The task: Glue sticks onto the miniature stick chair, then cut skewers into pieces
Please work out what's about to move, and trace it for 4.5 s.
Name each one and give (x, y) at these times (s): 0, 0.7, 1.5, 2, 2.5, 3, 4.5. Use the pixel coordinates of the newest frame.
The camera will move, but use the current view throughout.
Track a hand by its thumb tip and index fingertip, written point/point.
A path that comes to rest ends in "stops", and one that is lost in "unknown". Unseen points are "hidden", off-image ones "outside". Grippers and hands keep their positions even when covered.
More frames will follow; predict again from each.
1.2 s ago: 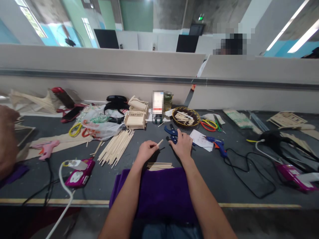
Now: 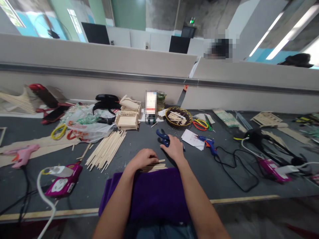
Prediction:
blue-handled cutters: (164, 139) (159, 149) stops
short wooden stick: (157, 161) (148, 163) (148, 163) (148, 163) (146, 163) (152, 144) (154, 148)
long wooden skewer: hidden hidden (120, 152) (120, 151) (121, 150) (132, 135) (148, 142)
left hand: (158, 160)/(158, 162) (137, 144)/(139, 144) (123, 144)/(122, 145) (123, 143)/(124, 144) (123, 143)/(123, 144) (132, 136)/(133, 134) (146, 140)/(150, 139)
right hand: (163, 144)/(168, 136) (163, 141)/(164, 138) (166, 140)/(163, 140) (162, 142)/(159, 143) (148, 161)/(150, 163) (154, 148)/(153, 147) (152, 144)/(151, 145)

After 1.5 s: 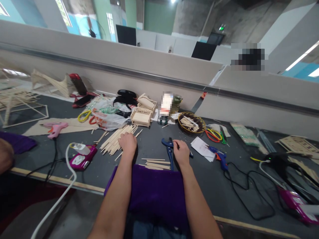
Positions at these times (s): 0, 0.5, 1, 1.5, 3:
short wooden stick: (154, 159) (154, 159) (152, 159) (161, 142) (163, 146)
long wooden skewer: (130, 143) (130, 143) (131, 142) (144, 130) (158, 139)
left hand: (134, 136)/(133, 138) (134, 136)/(135, 137) (134, 136)/(134, 137) (144, 130)/(145, 129) (157, 137)/(161, 137)
right hand: (175, 142)/(172, 141) (171, 143)/(168, 143) (154, 158)/(155, 160) (163, 146)/(161, 145) (161, 142)/(160, 143)

